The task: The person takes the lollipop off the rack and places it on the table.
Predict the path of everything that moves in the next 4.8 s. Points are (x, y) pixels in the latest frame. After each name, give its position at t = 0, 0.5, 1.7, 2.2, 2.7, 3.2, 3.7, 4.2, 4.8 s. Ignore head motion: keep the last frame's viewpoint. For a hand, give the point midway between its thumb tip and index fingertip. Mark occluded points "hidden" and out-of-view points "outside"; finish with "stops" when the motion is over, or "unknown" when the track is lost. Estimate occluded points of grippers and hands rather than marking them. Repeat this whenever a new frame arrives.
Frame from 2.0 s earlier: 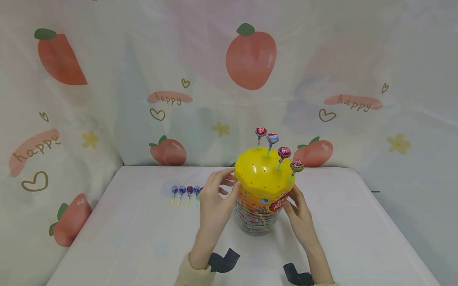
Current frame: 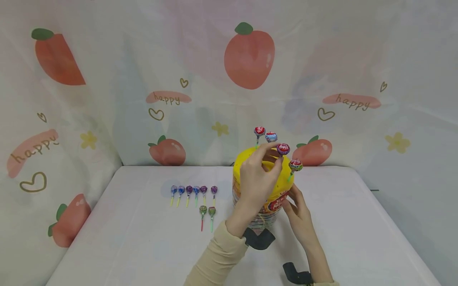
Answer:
purple lollipop with green stick: (283, 152) (275, 153) (228, 183) (210, 190) (199, 197) (196, 207) (196, 210) stops
left hand: (289, 152) (282, 153) (236, 184) (217, 191) (206, 199) (203, 207) (202, 211) (202, 212) (203, 205)

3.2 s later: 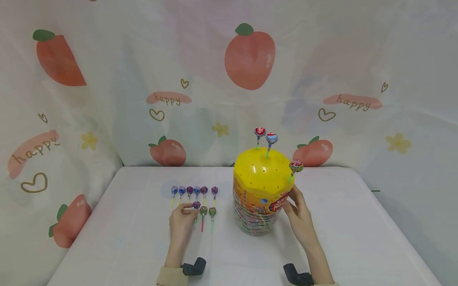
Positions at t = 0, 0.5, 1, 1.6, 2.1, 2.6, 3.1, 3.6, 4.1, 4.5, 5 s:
left hand: (204, 208) (203, 211) (202, 212) (203, 206) (214, 195) (233, 184) (259, 175) (288, 170) (302, 165) (303, 165) (304, 162)

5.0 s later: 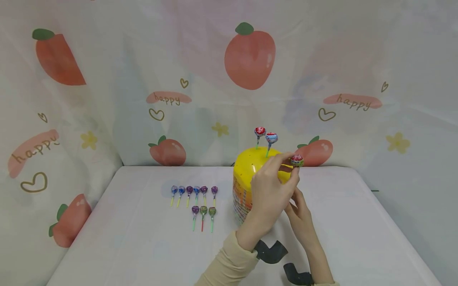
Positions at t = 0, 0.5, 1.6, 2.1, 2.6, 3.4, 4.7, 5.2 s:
green and red lollipop: (296, 163) (278, 171) (223, 191) (203, 192) (189, 201) (186, 209) hidden hidden
left hand: (304, 161) (286, 171) (232, 189) (212, 192) (196, 200) (195, 207) (201, 195) (217, 179)

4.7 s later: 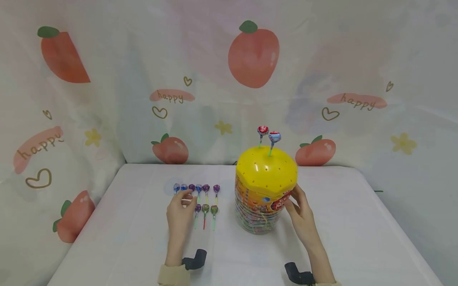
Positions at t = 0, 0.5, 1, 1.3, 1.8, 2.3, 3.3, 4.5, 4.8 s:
light blue lollipop: (274, 139) (274, 139) (274, 139) (274, 139) (274, 139) (274, 139) (274, 136) (228, 169) (213, 176)
left hand: (203, 194) (219, 178) (244, 164) (257, 157) (276, 145) (279, 143) (281, 141) (236, 173) (221, 181)

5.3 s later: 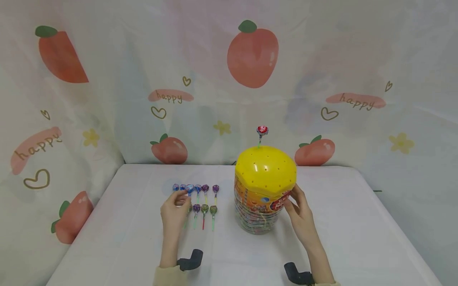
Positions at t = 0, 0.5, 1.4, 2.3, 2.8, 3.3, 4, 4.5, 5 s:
light blue lollipop: (190, 191) (180, 201) (180, 209) (180, 209) hidden hidden (180, 210) stops
left hand: (197, 194) (186, 204) (185, 211) (184, 211) (192, 199) (206, 184) (225, 159) (246, 142) (263, 136)

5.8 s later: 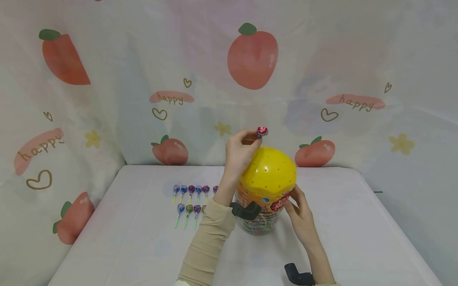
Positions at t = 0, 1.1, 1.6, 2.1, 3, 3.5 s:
red and blue lollipop: (262, 133) (241, 142) (221, 155) (197, 172) (175, 199) (174, 206)
left hand: (268, 137) (248, 147) (229, 160) (204, 176) (182, 201) (179, 210)

